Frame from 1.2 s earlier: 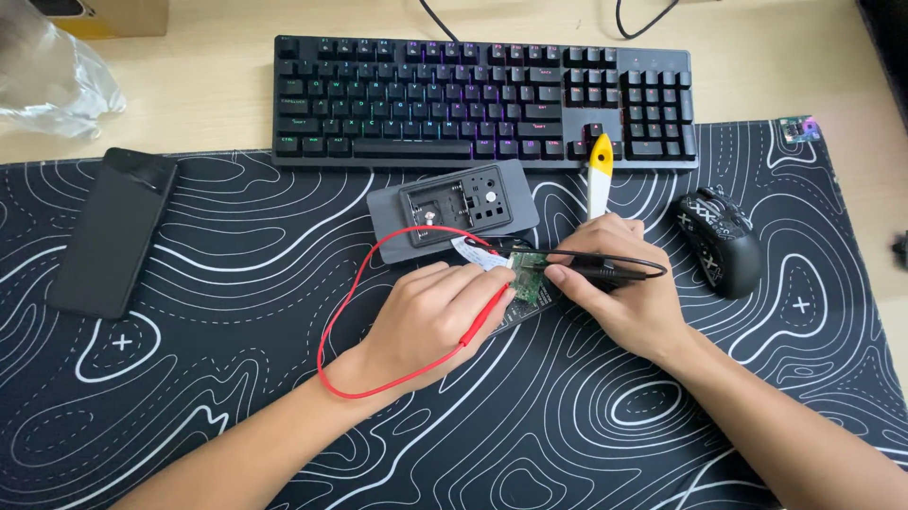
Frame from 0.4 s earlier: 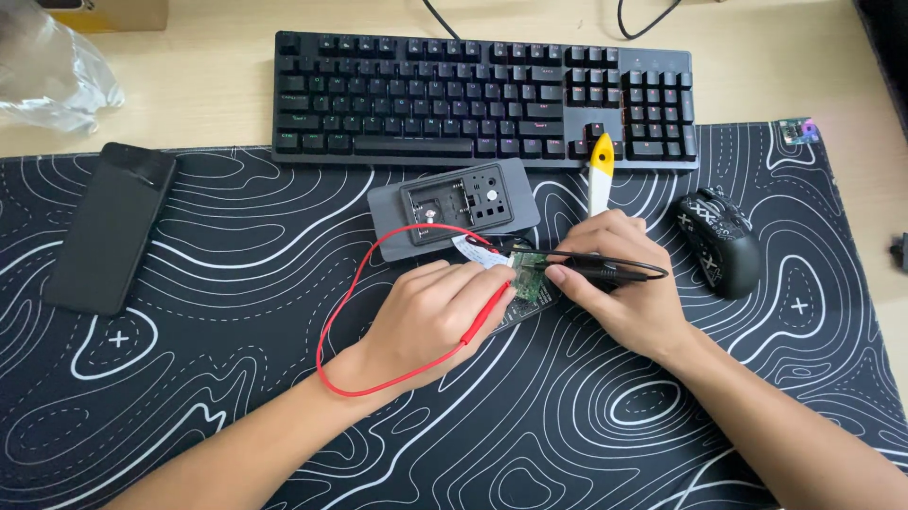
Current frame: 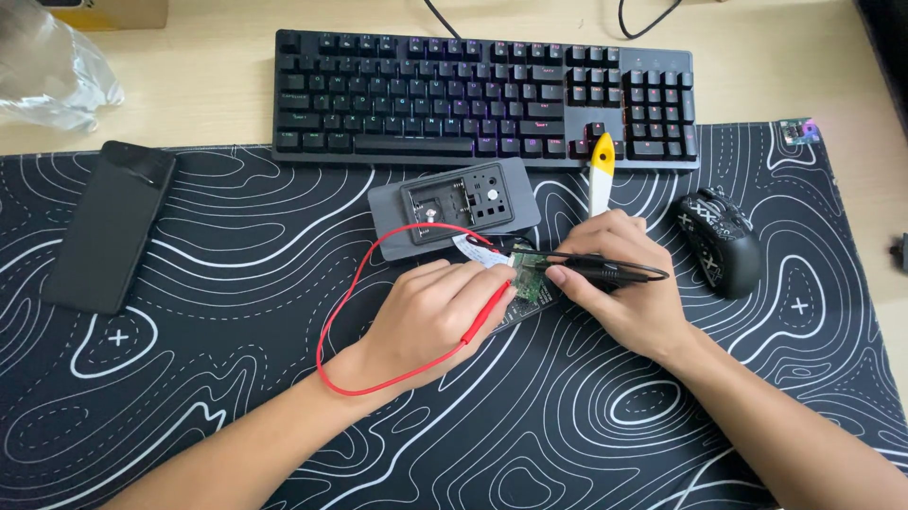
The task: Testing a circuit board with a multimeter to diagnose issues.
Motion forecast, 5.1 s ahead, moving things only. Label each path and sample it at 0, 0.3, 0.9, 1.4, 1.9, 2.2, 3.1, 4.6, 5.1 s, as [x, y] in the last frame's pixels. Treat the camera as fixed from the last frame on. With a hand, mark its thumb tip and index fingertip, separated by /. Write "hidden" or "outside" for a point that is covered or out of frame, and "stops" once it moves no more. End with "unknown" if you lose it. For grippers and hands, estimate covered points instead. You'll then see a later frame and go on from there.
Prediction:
black multimeter probe: [596, 271] [600, 271] [587, 283] [584, 289] [584, 290] [578, 301] [592, 281] [608, 286] [614, 291]
right hand: [552, 268]/[554, 258] [551, 266]/[558, 258] [544, 270]/[546, 258] [545, 275]/[545, 262] [546, 278]/[543, 268] [541, 289]/[538, 275] [555, 273]/[546, 257] [573, 274]/[554, 271] [578, 285]/[557, 286]

